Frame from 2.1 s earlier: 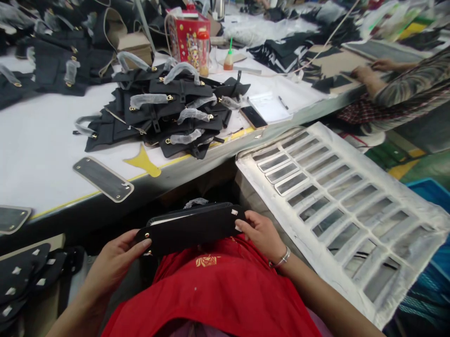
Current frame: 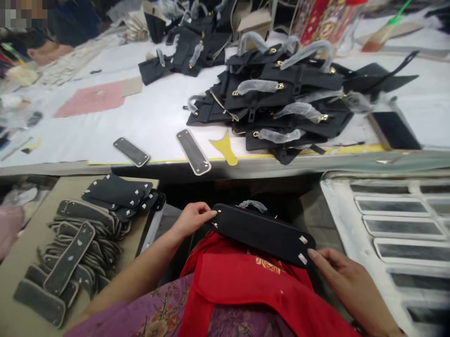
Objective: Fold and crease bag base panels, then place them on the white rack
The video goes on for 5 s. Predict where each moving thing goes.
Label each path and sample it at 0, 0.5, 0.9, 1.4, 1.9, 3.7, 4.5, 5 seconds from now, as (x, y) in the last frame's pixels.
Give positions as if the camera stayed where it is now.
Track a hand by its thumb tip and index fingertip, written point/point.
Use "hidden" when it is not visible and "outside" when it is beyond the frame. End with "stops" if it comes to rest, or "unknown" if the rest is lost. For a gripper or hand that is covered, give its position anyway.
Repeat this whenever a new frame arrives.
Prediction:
black bag with studded base panel: (260, 234) (257, 232) (253, 232) (256, 233) (258, 235) (250, 231) stops
left hand: (218, 212)/(211, 218) (216, 211)/(211, 216) (218, 215)/(208, 216) (300, 274)/(309, 233) (300, 271)/(310, 238) (211, 214)/(206, 219) (227, 232)/(228, 197) (241, 247)/(244, 213)

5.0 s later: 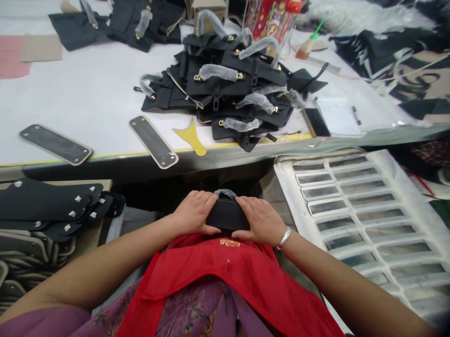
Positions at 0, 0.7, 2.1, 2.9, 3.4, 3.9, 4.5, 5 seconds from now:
black bag with studded base panel: (226, 214) (226, 217) (215, 215) (212, 213) (231, 215) (225, 212) (244, 224) (244, 221)
left hand: (218, 232)/(218, 199) (217, 208)/(218, 200) (191, 218)/(191, 197) (189, 206)/(191, 197) (211, 213)/(207, 188) (267, 238)/(264, 210) (261, 220)/(259, 211) (271, 219)/(267, 215)
right hand: (232, 234)/(235, 199) (239, 210)/(239, 203) (225, 221)/(231, 200) (209, 204)/(214, 198) (269, 221)/(271, 203) (276, 222)/(270, 212) (273, 227)/(269, 215) (270, 219)/(268, 215)

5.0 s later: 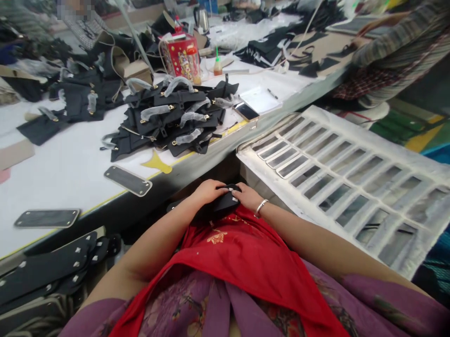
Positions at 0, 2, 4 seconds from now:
black bag with studded base panel: (214, 204) (227, 194) (210, 223)
left hand: (229, 191)/(229, 191) (221, 199)/(211, 168) (182, 145)/(192, 154)
right hand: (232, 193)/(232, 191) (237, 201)/(234, 202) (222, 195)/(212, 191)

